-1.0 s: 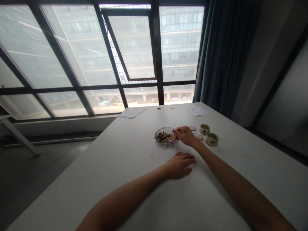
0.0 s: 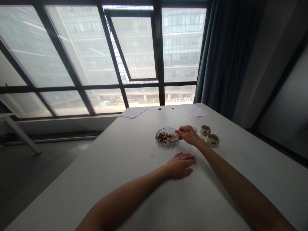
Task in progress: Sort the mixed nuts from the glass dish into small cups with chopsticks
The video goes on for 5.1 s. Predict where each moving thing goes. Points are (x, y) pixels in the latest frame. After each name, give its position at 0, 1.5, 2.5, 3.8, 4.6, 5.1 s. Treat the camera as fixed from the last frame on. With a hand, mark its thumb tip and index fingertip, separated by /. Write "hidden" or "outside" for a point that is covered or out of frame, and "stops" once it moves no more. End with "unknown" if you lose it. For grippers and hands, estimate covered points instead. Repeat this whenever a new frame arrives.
pair of wooden chopsticks: (179, 135) (220, 125) (180, 134) (187, 128) (220, 125) (213, 114)
right hand: (175, 131)/(178, 136) (212, 119)/(217, 122) (178, 128)/(181, 135) (186, 120)/(186, 127) (212, 120)/(217, 121) (209, 106)/(209, 113)

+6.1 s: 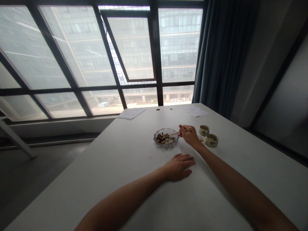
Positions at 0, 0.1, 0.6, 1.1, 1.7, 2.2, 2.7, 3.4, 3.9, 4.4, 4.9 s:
pair of wooden chopsticks: (180, 132) (181, 131) (177, 135) (181, 128) (208, 126) (203, 121) (181, 133) (191, 122) (196, 119) (201, 116) (176, 136)
right hand: (179, 125)/(179, 132) (179, 125)/(179, 132) (174, 131)/(176, 137) (178, 124)/(181, 131) (200, 120)/(204, 125) (195, 117)/(198, 123) (178, 130)/(181, 135) (189, 117)/(190, 122) unknown

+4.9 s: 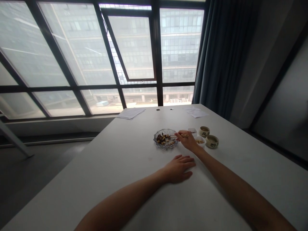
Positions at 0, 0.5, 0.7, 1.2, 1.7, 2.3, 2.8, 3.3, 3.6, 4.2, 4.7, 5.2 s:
pair of wooden chopsticks: (177, 137) (177, 137) (177, 136) (177, 137) (179, 136) (180, 135) (221, 118) (226, 125) (207, 117) (176, 136) stops
right hand: (175, 133)/(178, 140) (175, 134)/(180, 141) (175, 135)/(178, 140) (175, 135)/(179, 142) (176, 134)/(178, 138) (178, 131)/(178, 137) (213, 113)/(214, 117) (218, 118)/(223, 121) (203, 111)/(203, 117) (174, 133)/(174, 137) (173, 134)/(174, 138) (174, 134)/(174, 140)

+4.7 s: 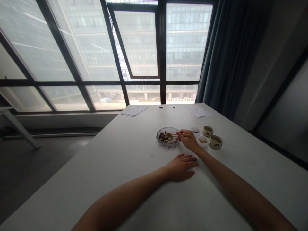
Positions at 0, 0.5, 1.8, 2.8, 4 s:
pair of wooden chopsticks: (179, 135) (179, 135) (231, 127) (245, 127) (182, 135)
right hand: (177, 132)/(177, 136) (177, 133)/(177, 138) (225, 122)/(227, 123) (240, 113)/(241, 117) (180, 132)/(180, 137)

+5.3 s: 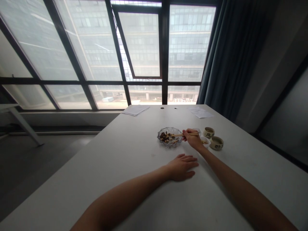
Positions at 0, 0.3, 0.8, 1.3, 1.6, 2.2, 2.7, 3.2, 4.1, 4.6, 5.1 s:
pair of wooden chopsticks: (185, 134) (184, 134) (182, 135) (212, 120) (210, 124) (182, 134) (199, 121) (220, 127) (178, 132) (197, 121) (222, 125)
right hand: (183, 130)/(184, 136) (182, 131)/(182, 135) (181, 131)/(181, 137) (208, 113)/(209, 118) (206, 116)/(208, 121) (180, 131)/(181, 136) (196, 116)/(196, 122) (213, 123)/(216, 125) (175, 131)/(178, 136) (193, 118)/(195, 124) (212, 120)/(214, 124)

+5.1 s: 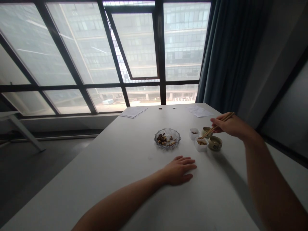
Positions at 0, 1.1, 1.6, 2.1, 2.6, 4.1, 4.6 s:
pair of wooden chopsticks: (218, 125) (198, 122) (188, 129) (182, 134) (187, 129) (192, 126) (182, 134)
right hand: (209, 120)/(211, 124) (192, 119)/(195, 126) (184, 124)/(186, 132) (180, 130)/(181, 137) (186, 123)/(185, 131) (187, 121)/(187, 128) (180, 130)/(180, 138)

